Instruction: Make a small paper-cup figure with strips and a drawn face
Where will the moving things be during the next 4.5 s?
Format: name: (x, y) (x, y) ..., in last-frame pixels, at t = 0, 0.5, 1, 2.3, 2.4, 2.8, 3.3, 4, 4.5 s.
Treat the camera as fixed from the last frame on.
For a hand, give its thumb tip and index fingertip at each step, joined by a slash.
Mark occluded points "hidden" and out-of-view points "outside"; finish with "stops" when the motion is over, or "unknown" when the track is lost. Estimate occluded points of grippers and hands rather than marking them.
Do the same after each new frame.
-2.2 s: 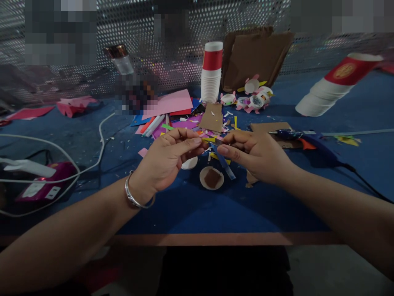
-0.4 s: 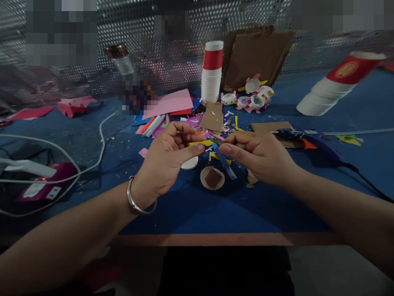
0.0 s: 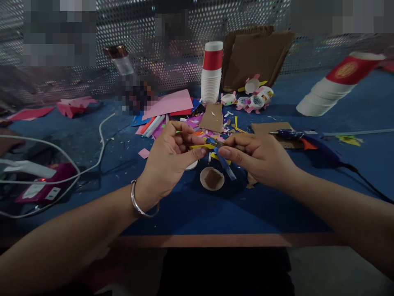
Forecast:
yellow paper strip: (202, 146) (203, 147) (202, 146) (199, 141) (197, 142) (186, 144) (183, 144) (176, 142) (189, 137)
yellow paper strip: (202, 146) (203, 147) (202, 146) (200, 140) (198, 141) (192, 144) (195, 151) (194, 181) (194, 181)
dark-handled scissors: hidden hidden hidden (237, 146) (237, 147) (238, 149) (237, 150) (236, 152) (237, 154)
left hand: (212, 151)/(192, 133) (218, 152)/(191, 136) (220, 151)/(190, 138) (196, 143)/(189, 132) (194, 142)/(188, 131) (191, 145)/(184, 129) (191, 147)/(186, 131) (198, 146)/(197, 143) (205, 144)/(200, 145)
right hand: (211, 152)/(224, 160) (214, 150)/(227, 161) (215, 150)/(227, 161) (228, 150)/(246, 155) (230, 151)/(247, 156) (235, 152)/(249, 156) (237, 155)/(248, 155) (236, 155)/(245, 152) (236, 158)/(244, 154)

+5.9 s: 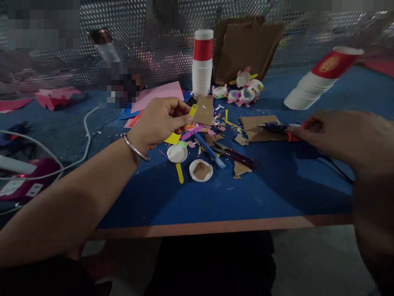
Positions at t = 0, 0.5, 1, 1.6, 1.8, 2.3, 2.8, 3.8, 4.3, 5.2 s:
yellow paper strip: (192, 112) (197, 143) (195, 145) (192, 148) stops
small brown cardboard square: (201, 170) (201, 170) (203, 168) (207, 143) (200, 129) (198, 129) (197, 127) (213, 145) stops
blue hot glue gun: (292, 131) (289, 130) (288, 129) (289, 128) (288, 128) (290, 129) (289, 126) (264, 119) (261, 119) (260, 120)
left hand: (193, 121)/(190, 117) (195, 151)/(196, 139) (202, 173)/(203, 166) (210, 141)/(203, 138) (202, 125)/(193, 122) (200, 129)/(192, 125) (198, 125)/(198, 119) (212, 148)/(215, 139) stops
right hand: (291, 129)/(307, 133) (287, 131)/(303, 134) (288, 132)/(303, 135) (288, 134)/(307, 134) (282, 134)/(306, 137) (280, 137)/(303, 142) (289, 132)/(301, 138) (263, 135)/(271, 122) stops

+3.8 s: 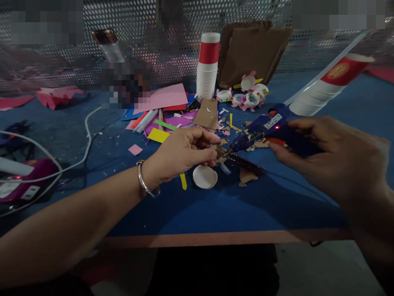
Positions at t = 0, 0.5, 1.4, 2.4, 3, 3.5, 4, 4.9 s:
yellow paper strip: (196, 156) (196, 156) (196, 156) (196, 156) (196, 156) hidden hidden (200, 130)
small brown cardboard square: (219, 152) (220, 152) (219, 151) (209, 137) (195, 121) (184, 118) (185, 119) (194, 129)
blue hot glue gun: (274, 127) (273, 127) (271, 128) (296, 122) (297, 129) (298, 136) stops
left hand: (218, 155)/(221, 145) (217, 155)/(222, 145) (217, 155)/(219, 144) (207, 140)/(205, 128) (196, 125)/(189, 116) (188, 121)/(181, 112) (191, 122)/(181, 113) (203, 138)/(193, 125)
right hand: (272, 143)/(280, 129) (271, 147)/(282, 127) (270, 144)/(283, 127) (292, 131)/(303, 131) (242, 140)/(237, 142) (200, 153)/(197, 155) (202, 153)/(199, 156) (197, 131)/(206, 130)

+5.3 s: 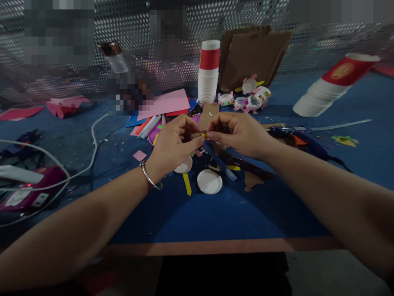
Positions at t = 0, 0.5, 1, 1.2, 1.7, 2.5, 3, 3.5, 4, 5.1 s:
yellow paper strip: (204, 135) (203, 136) (205, 139) (205, 140) (205, 140) (202, 140) (206, 124) (208, 121) (214, 125) (207, 120)
left hand: (206, 142)/(198, 133) (206, 143)/(200, 135) (211, 146)/(202, 138) (210, 151)/(203, 135) (206, 149)/(202, 134) (208, 147)/(201, 139) (202, 134)/(194, 126) (212, 138)/(196, 127) (213, 141)/(202, 131) (208, 141)/(196, 123)
right hand: (201, 137)/(209, 135) (203, 139)/(208, 138) (205, 141)/(209, 141) (203, 141)/(209, 140) (203, 141)/(205, 139) (203, 144)/(205, 143) (207, 132)/(209, 121) (202, 134)/(205, 134) (203, 133)/(211, 140) (206, 135)/(208, 139)

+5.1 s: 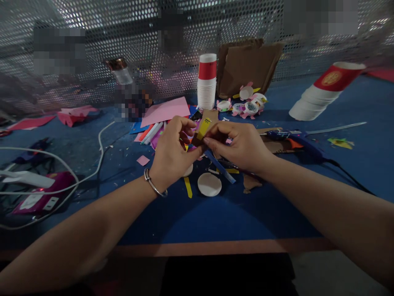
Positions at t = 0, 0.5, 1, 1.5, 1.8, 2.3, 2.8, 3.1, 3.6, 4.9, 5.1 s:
yellow paper strip: (204, 127) (185, 130) (183, 133) (184, 133) (180, 132) (182, 133) (187, 137) (195, 143) (199, 148) stops
small brown cardboard square: (198, 140) (200, 133) (201, 134) (202, 135) (198, 132) (199, 134) (203, 138) (212, 150) (214, 155) stops
blue hot glue gun: (300, 142) (300, 142) (300, 142) (300, 142) (300, 142) (294, 138) (301, 135) (295, 133) (275, 136) stops
left hand: (207, 146)/(195, 130) (211, 143)/(188, 119) (214, 146)/(193, 118) (213, 146)/(200, 129) (208, 142)/(195, 127) (208, 142)/(195, 128) (212, 149)/(202, 132) (218, 159)/(212, 143) (218, 164)/(217, 149) (220, 166)/(219, 152) (219, 164)/(215, 152)
right hand: (204, 141)/(207, 144) (204, 133)/(208, 138) (202, 133)/(212, 140) (203, 131)/(212, 140) (217, 132)/(222, 134) (294, 146)/(308, 142) (299, 141)/(315, 142) (292, 147)/(309, 133) (272, 153)/(286, 138) (275, 153)/(289, 142) (276, 154)/(287, 145)

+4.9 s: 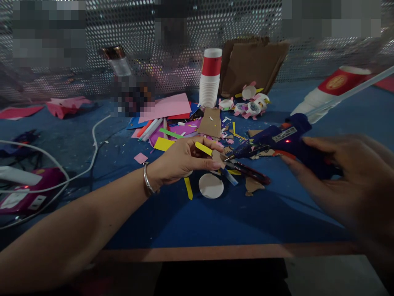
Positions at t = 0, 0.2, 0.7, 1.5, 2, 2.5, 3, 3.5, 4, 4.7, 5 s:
yellow paper strip: (204, 149) (202, 148) (192, 141) (187, 135) (182, 132) (182, 131) (182, 130) (185, 134) (190, 138) (192, 141) (193, 143)
yellow paper strip: (188, 188) (188, 188) (188, 188) (188, 188) (188, 188) (188, 192) (199, 169) (213, 139) (213, 144) (215, 147) (215, 148)
small brown cardboard square: (219, 158) (218, 158) (211, 143) (205, 136) (200, 133) (199, 132) (198, 131) (202, 138) (206, 143) (208, 145) (209, 146)
blue hot glue gun: (284, 139) (286, 140) (309, 132) (303, 148) stops
left hand: (225, 167)/(224, 153) (224, 166)/(220, 152) (217, 151)/(210, 138) (210, 144)/(200, 129) (204, 139)/(197, 126) (203, 137)/(197, 124) (205, 139)/(197, 125) (210, 146)/(202, 131) (215, 152)/(207, 137) (217, 157)/(207, 140) (218, 162)/(209, 143)
right hand: (283, 156)/(298, 145) (284, 157)/(297, 147) (307, 145)/(323, 133) (211, 190)/(209, 187) (189, 189)/(188, 176) (187, 188)/(186, 179) (196, 176)/(191, 179) (216, 145)/(222, 132) (215, 149)/(220, 135) (214, 150)/(215, 142) (214, 151)/(216, 145)

